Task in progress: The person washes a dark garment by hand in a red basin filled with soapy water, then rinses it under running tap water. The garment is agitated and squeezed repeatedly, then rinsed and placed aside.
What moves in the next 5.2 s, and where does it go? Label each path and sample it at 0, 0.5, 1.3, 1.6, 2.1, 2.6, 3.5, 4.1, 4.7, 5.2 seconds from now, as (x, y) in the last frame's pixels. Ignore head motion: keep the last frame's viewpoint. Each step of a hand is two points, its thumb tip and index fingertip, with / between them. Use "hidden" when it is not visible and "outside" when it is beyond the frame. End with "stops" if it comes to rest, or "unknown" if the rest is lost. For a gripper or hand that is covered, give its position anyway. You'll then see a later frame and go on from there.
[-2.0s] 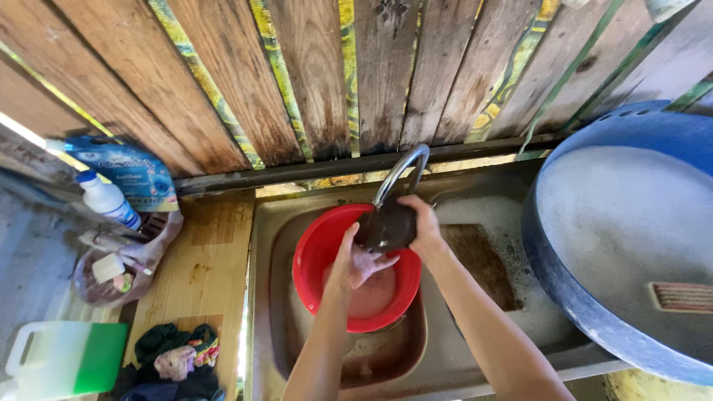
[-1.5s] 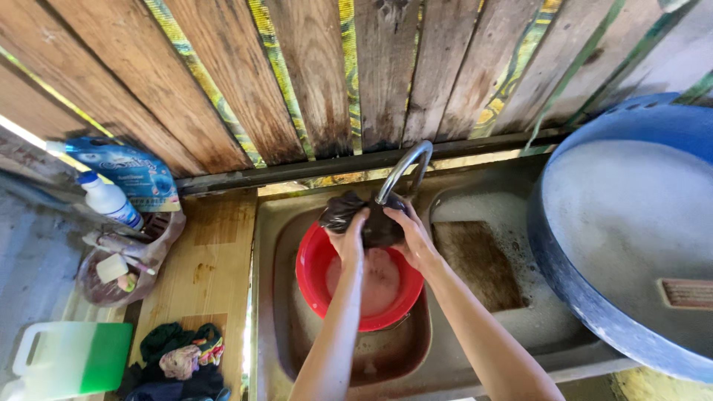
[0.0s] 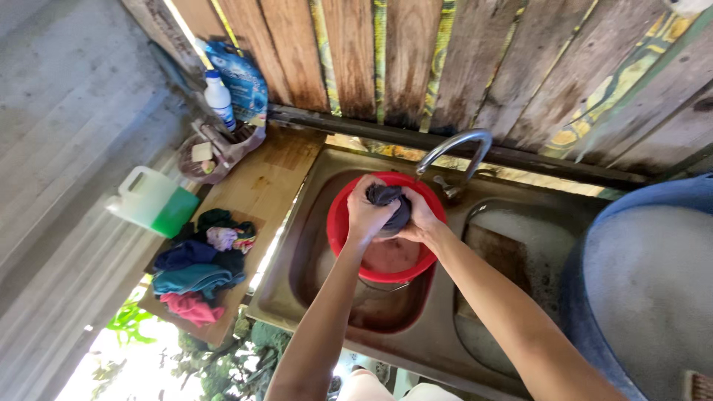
dark wet garment: (390, 207) (414, 197) (394, 185) (406, 193) (418, 183) (414, 193) (399, 201) (432, 204) (411, 202) (403, 194)
left hand: (392, 201)/(381, 192) (403, 179)/(406, 184) (377, 176)/(363, 177) (403, 178)/(391, 173) (410, 178)/(400, 165) (400, 177)/(391, 179) (395, 186)/(384, 182) (425, 179)/(420, 174) (391, 187)/(395, 187) (396, 180)/(387, 168)
right hand: (401, 190)/(381, 199) (419, 185)/(429, 184) (395, 192)/(406, 163) (417, 174)/(409, 176) (428, 172)/(428, 165) (416, 183)/(417, 178) (410, 189)/(411, 185) (443, 187)/(440, 187) (421, 186)/(425, 183) (421, 176)/(411, 175)

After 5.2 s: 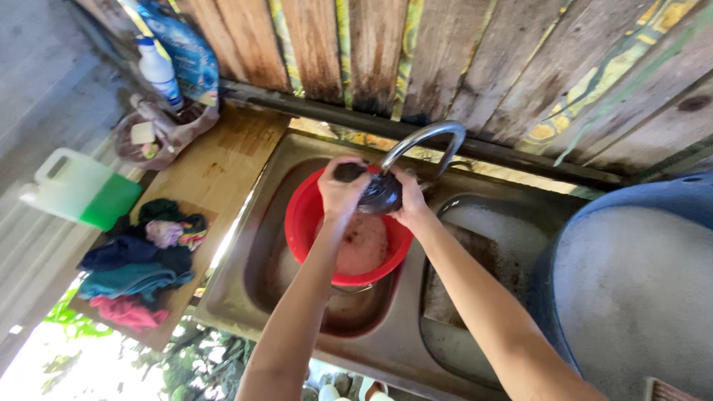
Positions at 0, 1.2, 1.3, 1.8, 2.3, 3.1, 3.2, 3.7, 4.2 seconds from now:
dark wet garment: (374, 189) (378, 253) (390, 244) (398, 200) (387, 188) (373, 192) (377, 197) (415, 233) (415, 319)
left hand: (366, 174)/(356, 161) (374, 262)/(365, 253) (381, 248)/(373, 240) (388, 171)/(383, 167) (379, 163)/(368, 158) (375, 173)/(369, 171) (378, 178)/(371, 177) (405, 249)/(386, 206) (410, 336)/(376, 306)
right hand: (395, 170)/(385, 168) (375, 234)/(363, 246) (395, 227)/(380, 234) (403, 198)/(407, 191) (397, 175)/(404, 175) (378, 168)/(361, 171) (382, 173)/(364, 177) (437, 216)/(415, 222) (438, 323)/(457, 311)

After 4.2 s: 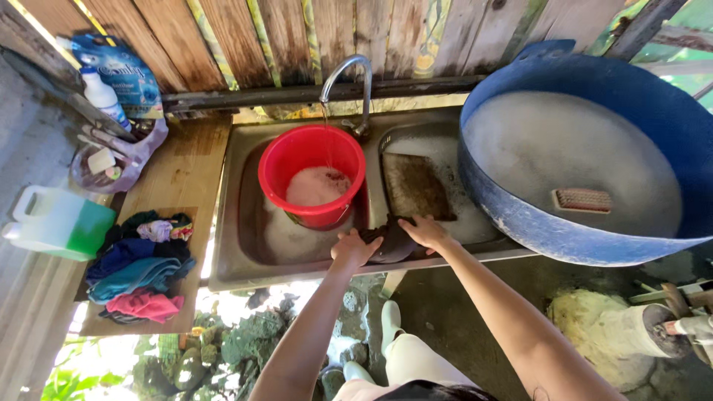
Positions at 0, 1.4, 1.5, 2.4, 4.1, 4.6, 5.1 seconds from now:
left hand: (383, 239)/(353, 234) (290, 237)/(293, 241) (294, 236)/(298, 241) (326, 231)/(326, 236) (327, 127)/(334, 134) (332, 157)/(327, 150) (330, 158)/(320, 153)
right hand: (400, 221)/(412, 213) (299, 168)/(299, 166) (292, 173)/(295, 170) (248, 204)/(258, 193) (307, 120)/(316, 132) (305, 131)/(310, 137) (321, 136)/(319, 141)

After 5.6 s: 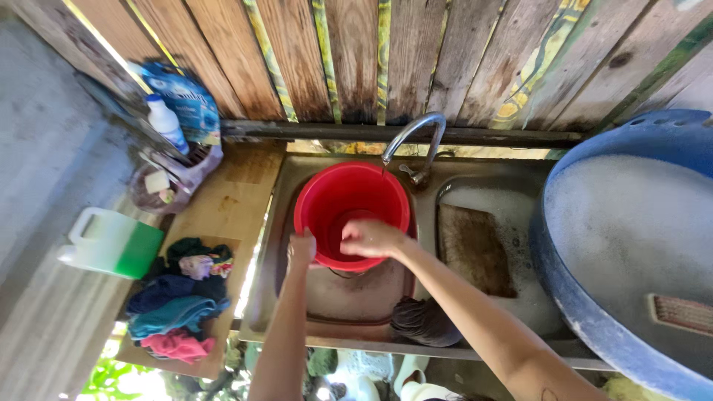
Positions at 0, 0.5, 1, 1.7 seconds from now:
red plastic basin: (351, 217) (345, 276) (342, 276) (381, 247)
left hand: (308, 224)/(300, 234) (338, 229)/(329, 225) (419, 222)/(401, 206) (335, 232)/(317, 229)
right hand: (345, 248)/(348, 239) (357, 244)/(364, 235) (414, 230)/(401, 230) (372, 265)/(366, 253)

